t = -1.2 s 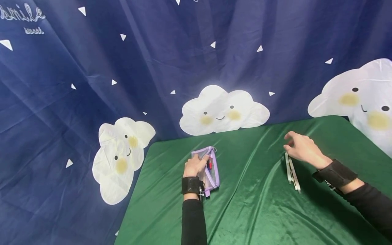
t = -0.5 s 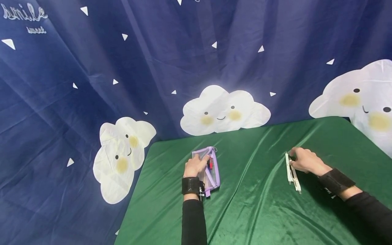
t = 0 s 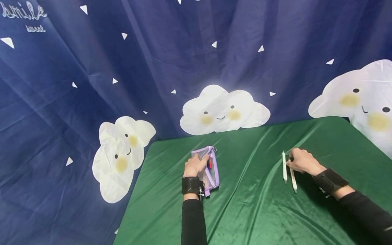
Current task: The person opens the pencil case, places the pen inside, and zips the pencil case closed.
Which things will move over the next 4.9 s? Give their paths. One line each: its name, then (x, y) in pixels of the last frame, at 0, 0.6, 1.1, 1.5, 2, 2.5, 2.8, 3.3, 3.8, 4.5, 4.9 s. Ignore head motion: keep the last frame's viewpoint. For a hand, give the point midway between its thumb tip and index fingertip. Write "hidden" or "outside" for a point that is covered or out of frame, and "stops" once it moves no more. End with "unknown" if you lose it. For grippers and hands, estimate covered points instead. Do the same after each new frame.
white pen: (293, 176) (296, 155) (270, 138) (261, 132) (247, 131) (237, 135) (231, 137) (218, 147) (211, 157) hidden hidden
right hand: (291, 163) (292, 139) (269, 123) (261, 116) (247, 115) (235, 122) (231, 123) (220, 135) (214, 147) (205, 162) (200, 163)

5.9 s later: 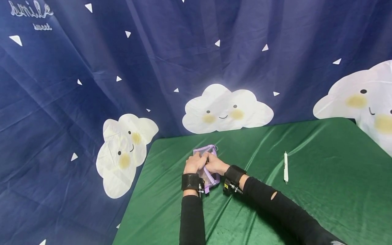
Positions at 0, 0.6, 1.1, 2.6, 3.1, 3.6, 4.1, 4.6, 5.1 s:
white pen: (285, 167) (285, 167) hidden (284, 169) (286, 167) (284, 158) (275, 147) (262, 140) (245, 136)
right hand: (200, 165) (210, 158) (232, 136) (284, 154) (284, 152) (281, 142) (271, 132) (260, 125) (246, 120)

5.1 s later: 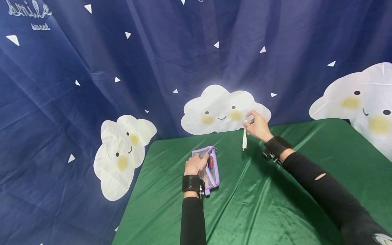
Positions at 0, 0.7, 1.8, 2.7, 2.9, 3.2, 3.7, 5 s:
white pen: (245, 135) (226, 142) (210, 157) hidden hidden hidden hidden hidden
right hand: (245, 121) (229, 128) (213, 147) (204, 160) (203, 160) (203, 163) (204, 164) (216, 150)

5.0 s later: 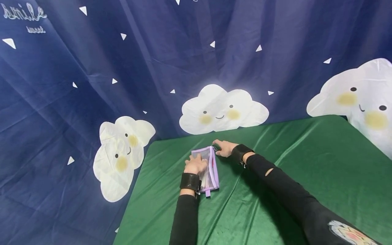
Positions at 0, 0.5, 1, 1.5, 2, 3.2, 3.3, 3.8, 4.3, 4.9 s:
left hand: (203, 158) (204, 157) (212, 155) (212, 153) (210, 151) stops
right hand: (215, 149) (213, 149) (214, 150) (215, 150) (216, 151) (217, 162) (218, 163) (219, 169) (220, 175) (224, 183)

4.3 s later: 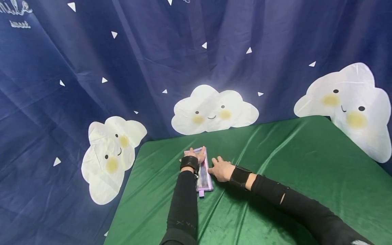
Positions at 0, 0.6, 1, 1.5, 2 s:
right hand: (212, 174) (216, 183) (217, 188) (218, 191) (216, 193)

